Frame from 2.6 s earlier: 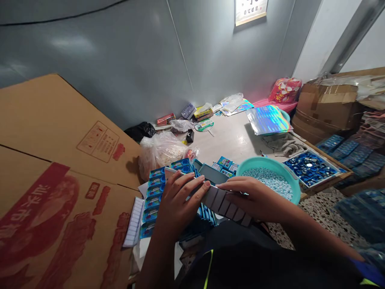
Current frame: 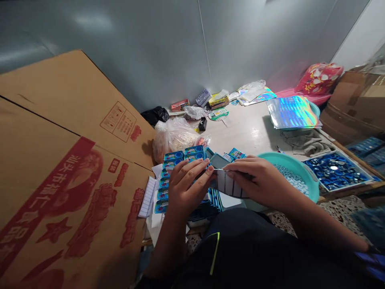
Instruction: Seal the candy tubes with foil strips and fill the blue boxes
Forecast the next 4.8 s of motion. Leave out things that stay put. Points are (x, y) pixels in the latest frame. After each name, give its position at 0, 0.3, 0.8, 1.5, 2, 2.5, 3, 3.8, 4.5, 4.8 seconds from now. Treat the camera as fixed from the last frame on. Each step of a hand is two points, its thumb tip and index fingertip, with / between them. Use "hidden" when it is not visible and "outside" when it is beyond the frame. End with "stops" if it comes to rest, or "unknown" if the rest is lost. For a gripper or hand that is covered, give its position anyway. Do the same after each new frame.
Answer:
holographic foil sticker sheet: (226, 181) (224, 182) (222, 165) (262, 177) (279, 181) stops
silver foil strip: hidden hidden hidden (198, 174) (201, 180) (204, 182) (209, 176) (262, 179) (260, 177) (265, 179)
left hand: (209, 176)/(215, 170) (212, 178)/(214, 171) (217, 190)/(218, 197) (205, 175)/(189, 163) (197, 176)/(184, 161) (189, 179)/(189, 166) (196, 175)/(194, 165) (265, 179)/(255, 174) (260, 182)/(259, 171) (262, 186)/(268, 180)
right hand: (231, 172)/(223, 178) (229, 170)/(222, 178) (240, 156)/(233, 158) (261, 172)/(261, 166) (212, 180)/(209, 183) (220, 170)/(209, 172) (226, 176)/(219, 168) (268, 182)/(264, 180) (273, 178)/(264, 178) (272, 176)/(267, 178)

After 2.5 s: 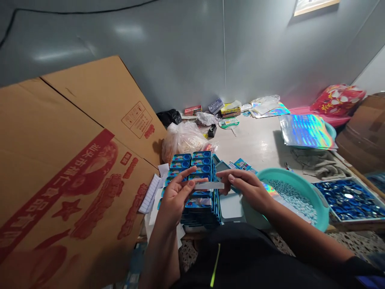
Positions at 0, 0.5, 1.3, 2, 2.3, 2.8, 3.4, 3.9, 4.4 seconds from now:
silver foil strip: (209, 185) (215, 180) (267, 193) (265, 191) (270, 193) (268, 191) (266, 189) (269, 188) (262, 194)
left hand: (196, 180)/(196, 168) (204, 177)/(202, 167) (270, 194)/(260, 187) (265, 196)/(265, 184) (267, 200)/(274, 194) (260, 190)/(267, 187) (261, 188)/(268, 185) (266, 187)/(270, 186) (256, 201)/(258, 196)
right hand: (227, 176)/(216, 176) (231, 183)/(225, 175) (273, 197)/(270, 194) (279, 193)/(269, 192) (278, 192)/(273, 193) (282, 190)/(278, 188) (293, 186)/(265, 188) (281, 183)/(262, 185) (269, 193)/(268, 191)

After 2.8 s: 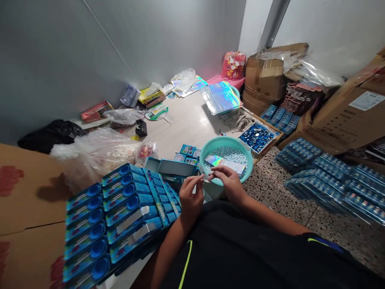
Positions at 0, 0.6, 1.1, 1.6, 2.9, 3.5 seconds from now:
holographic foil sticker sheet: (227, 165) (227, 165) (227, 165) (227, 165) (230, 167) (187, 189)
left hand: (200, 181)/(204, 175) (201, 179)/(205, 172) (204, 174)/(207, 171) (205, 188)/(205, 183) (206, 204)/(208, 193) (170, 191)/(175, 185)
right hand: (215, 170)/(213, 169) (220, 162)/(201, 179) (212, 165)/(199, 176) (210, 176)/(210, 173) (229, 160)/(227, 159) (201, 182)/(208, 185)

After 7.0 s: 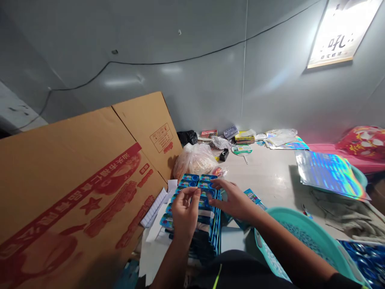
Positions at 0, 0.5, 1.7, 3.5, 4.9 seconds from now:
holographic foil sticker sheet: (294, 245) (294, 245) (294, 245) (307, 263) (328, 250)
left hand: (200, 191)/(198, 192) (205, 193)/(203, 190) (201, 197)/(204, 189) (244, 231)/(255, 229) (302, 228)/(312, 221)
right hand: (210, 202)/(209, 184) (214, 199)/(211, 192) (219, 206)/(226, 207) (319, 273)/(327, 268) (345, 248)/(329, 243)

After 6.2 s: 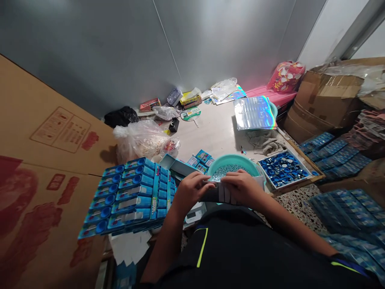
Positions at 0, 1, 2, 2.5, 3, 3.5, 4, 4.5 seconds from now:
holographic foil sticker sheet: (226, 192) (222, 195) (222, 195) (221, 195) (217, 189) (234, 194) (64, 274) (64, 274)
silver foil strip: hidden hidden hidden hidden hidden (68, 231) (41, 225) (43, 225)
left hand: (213, 185)/(211, 179) (210, 190)/(216, 183) (212, 191)/(217, 186) (205, 193)/(211, 188) (212, 203)/(214, 206) (115, 213)/(104, 217) (101, 204)/(90, 193) (98, 200)/(84, 188)
right hand: (225, 183)/(224, 190) (222, 189)/(221, 196) (223, 186)/(223, 195) (219, 186)/(219, 194) (221, 180)/(219, 183) (225, 180)/(225, 177) (105, 190)/(111, 178) (109, 205)/(113, 195)

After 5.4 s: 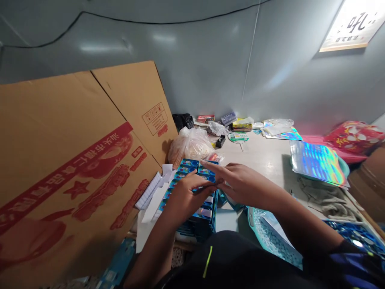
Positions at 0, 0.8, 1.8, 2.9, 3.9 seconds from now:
holographic foil sticker sheet: (279, 230) (279, 230) hidden (290, 219) (316, 232)
silver foil strip: (208, 185) (205, 178) (211, 173) (214, 171) (214, 171)
left hand: (216, 186)/(219, 190) (204, 174)/(204, 174) (205, 177)/(207, 169) (254, 229)/(265, 226) (272, 211)/(286, 211)
right hand: (219, 183)/(199, 161) (205, 181)/(208, 174) (213, 178)/(215, 172) (285, 224)/(289, 214) (300, 219)/(287, 215)

